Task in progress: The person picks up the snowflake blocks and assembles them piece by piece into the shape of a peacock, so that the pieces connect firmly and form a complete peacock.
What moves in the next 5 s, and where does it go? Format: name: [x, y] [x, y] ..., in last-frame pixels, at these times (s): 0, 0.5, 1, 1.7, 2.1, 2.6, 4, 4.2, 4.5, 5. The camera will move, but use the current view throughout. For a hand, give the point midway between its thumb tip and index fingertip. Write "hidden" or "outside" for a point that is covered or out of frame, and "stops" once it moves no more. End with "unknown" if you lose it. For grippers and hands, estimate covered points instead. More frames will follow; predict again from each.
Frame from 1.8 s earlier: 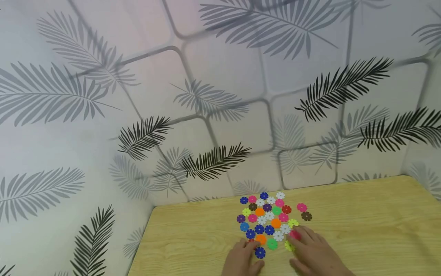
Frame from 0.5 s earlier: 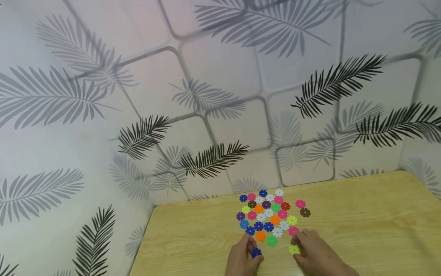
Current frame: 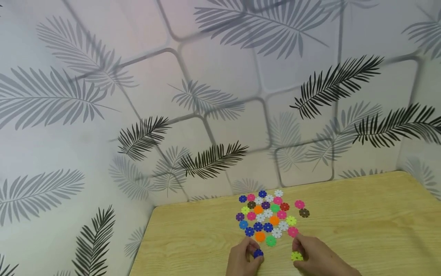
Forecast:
dark blue snowflake block: [258, 254] [265, 256] [272, 258] [273, 261] [277, 263] [278, 262] [267, 252] [267, 253] stops
yellow snowflake block: [297, 256] [289, 252] [281, 256] [280, 258] [281, 260] [281, 256] [267, 244] [267, 244] [267, 244] [270, 247]
pink snowflake block: [293, 232] [293, 232] [293, 232] [293, 232] [293, 232] [293, 232] [294, 237] [290, 241] [279, 247] [278, 252]
left hand: [259, 244] [263, 244] [268, 244] [270, 245] [273, 247] [273, 248] [264, 242] stops
right hand: [288, 248] [283, 243] [277, 247] [277, 250] [279, 254] [276, 245] [287, 228] [283, 234] [273, 240] [275, 246]

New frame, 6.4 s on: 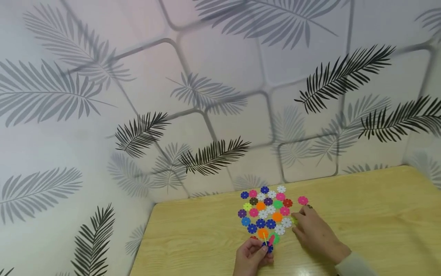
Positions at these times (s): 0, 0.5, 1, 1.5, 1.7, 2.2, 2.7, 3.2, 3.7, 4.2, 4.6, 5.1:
yellow snowflake block: [294, 222] [303, 229] [288, 246] [278, 244] [277, 247] [276, 248] [276, 245] [276, 243] [275, 242] [274, 243] [275, 243] [276, 252]
white snowflake block: [287, 222] [287, 222] [287, 222] [287, 222] [287, 222] [287, 222] [287, 232] [288, 237] [277, 248] [276, 250] [275, 249] [269, 255]
right hand: [286, 216] [295, 222] [282, 239] [274, 238] [275, 241] [274, 241] [282, 227] [284, 232] [275, 242] [273, 244] [273, 244] [276, 227]

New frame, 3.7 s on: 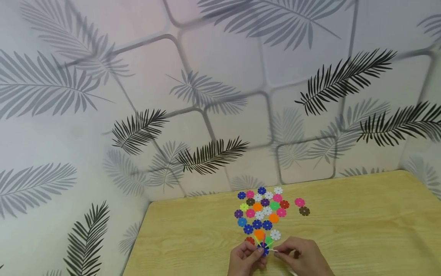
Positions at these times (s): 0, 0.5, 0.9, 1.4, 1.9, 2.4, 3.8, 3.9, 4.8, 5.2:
yellow snowflake block: [258, 241] [258, 242] [259, 238] [268, 238] [273, 242] [273, 245] [273, 253] [273, 253] [258, 237] [255, 240]
pink snowflake block: [265, 239] [264, 240] [266, 239] [273, 245] [275, 250] [275, 252] [273, 261] [273, 261] [266, 239] [261, 238]
yellow snowflake block: [271, 244] [270, 244] [271, 245] [272, 254] [272, 257] [271, 259] [267, 265] [267, 265] [271, 246] [268, 243]
white snowflake block: [274, 250] [272, 252] [271, 251] [265, 257] [264, 259] [264, 259] [260, 263] [260, 263] [270, 254] [270, 250]
white snowflake block: [275, 235] [275, 235] [275, 235] [275, 235] [281, 239] [284, 242] [264, 245] [264, 245] [253, 240] [252, 246]
right hand: [271, 244] [269, 246] [269, 246] [272, 228] [274, 232] [278, 233] [266, 236] [265, 236] [272, 226] [279, 219]

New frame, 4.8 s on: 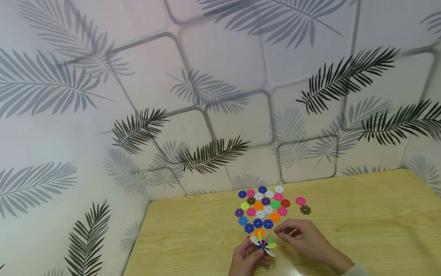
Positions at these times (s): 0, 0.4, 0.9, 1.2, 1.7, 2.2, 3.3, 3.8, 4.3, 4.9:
yellow snowflake block: [259, 236] [256, 239] [256, 237] [256, 238] [256, 237] [255, 239] [254, 241] [252, 241] [249, 235] [251, 236]
pink snowflake block: [267, 238] [262, 237] [261, 235] [262, 235] [261, 235] [261, 236] [260, 238] [259, 238] [256, 233] [258, 234]
yellow snowflake block: [271, 245] [269, 242] [268, 240] [269, 241] [268, 240] [267, 240] [266, 242] [266, 241] [262, 235] [263, 236]
white snowflake block: [271, 253] [270, 249] [269, 248] [270, 249] [270, 249] [269, 248] [269, 248] [268, 248] [264, 243] [266, 244]
brown snowflake block: [305, 209] [305, 209] [305, 211] [308, 219] [297, 233] [281, 248] [278, 248] [277, 248] [272, 241] [274, 243]
green snowflake block: [269, 241] [269, 241] [269, 241] [269, 241] [269, 241] [269, 241] [269, 241] [269, 241] [269, 241] [282, 246]
right hand: [272, 226] [280, 218] [294, 209] [299, 213] [293, 226] [281, 239] [277, 240] [275, 239] [269, 228] [272, 238]

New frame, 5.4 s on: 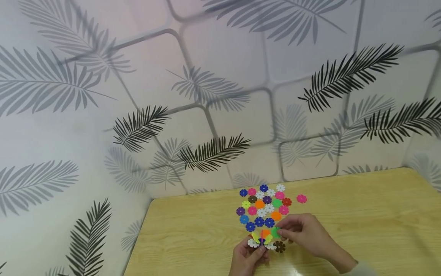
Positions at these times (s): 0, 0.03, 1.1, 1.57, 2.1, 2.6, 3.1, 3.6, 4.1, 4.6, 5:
pink snowflake block: [263, 235] [263, 235] [263, 233] [264, 234] [265, 237] [266, 239] [266, 240] [266, 242] [267, 244] [267, 238] [268, 237]
yellow snowflake block: [268, 239] [268, 239] [269, 238] [269, 239] [271, 240] [272, 242] [272, 244] [272, 245] [273, 247] [272, 242] [272, 243]
white snowflake block: [271, 246] [271, 246] [270, 246] [271, 247] [273, 248] [273, 250] [274, 251] [274, 252] [275, 254] [271, 250] [270, 251]
brown snowflake block: [279, 246] [279, 246] [278, 249] [280, 249] [282, 250] [282, 250] [282, 252] [283, 253] [284, 256] [279, 256] [277, 258]
green snowflake block: [276, 232] [276, 232] [275, 235] [277, 236] [277, 236] [278, 238] [278, 240] [278, 241] [279, 244] [279, 241] [280, 244]
orange snowflake block: [276, 216] [276, 216] [276, 218] [286, 228] [267, 225] [266, 229] [267, 230] [266, 233] [266, 235] [270, 230] [273, 231]
right hand: [273, 224] [273, 224] [271, 216] [277, 221] [263, 214] [262, 218] [263, 218] [262, 220] [263, 223] [266, 225] [271, 234]

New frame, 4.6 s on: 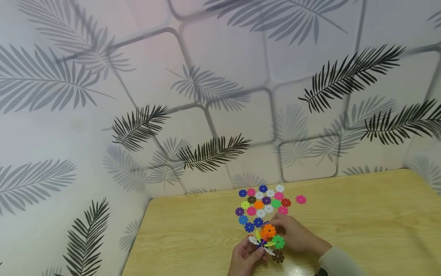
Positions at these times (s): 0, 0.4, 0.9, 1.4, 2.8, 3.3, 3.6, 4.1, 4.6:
dark blue snowflake block: [263, 243] [262, 243] [264, 244] [267, 248] [266, 248] [267, 250] [267, 251] [267, 251] [264, 247]
yellow snowflake block: [258, 235] [260, 234] [262, 234] [268, 239] [271, 241] [274, 247] [276, 248] [275, 250] [269, 243]
pink snowflake block: [266, 238] [267, 237] [269, 239] [274, 246] [275, 249] [275, 256] [276, 257] [275, 258] [272, 250]
yellow snowflake block: [271, 243] [271, 244] [273, 247] [275, 253] [274, 257] [272, 262] [272, 262] [272, 264] [270, 257]
white snowflake block: [270, 251] [269, 252] [269, 253] [272, 258] [269, 260] [265, 261] [265, 262] [264, 263] [264, 257]
white snowflake block: [254, 240] [254, 238] [256, 238] [260, 240] [264, 239] [268, 241] [269, 242] [269, 243] [263, 238]
brown snowflake block: [278, 257] [276, 259] [276, 260] [277, 267] [271, 271] [264, 271] [264, 272] [263, 272] [265, 267]
green snowflake block: [278, 242] [279, 245] [281, 248] [283, 256] [282, 263] [277, 270] [277, 271] [277, 271] [277, 263]
orange snowflake block: [269, 231] [272, 232] [275, 234] [280, 243] [283, 248] [284, 259] [285, 261] [285, 263] [282, 253]
orange snowflake block: hidden hidden [288, 243] [274, 229] [275, 234] [280, 242] [282, 244] [282, 246] [275, 239]
dark blue snowflake block: [267, 224] [267, 224] [267, 224] [267, 224] [280, 234] [282, 230] [271, 228] [270, 233] [260, 230]
right hand: [265, 225] [270, 234] [279, 236] [268, 218] [276, 228] [277, 222] [269, 218] [266, 225] [259, 215]

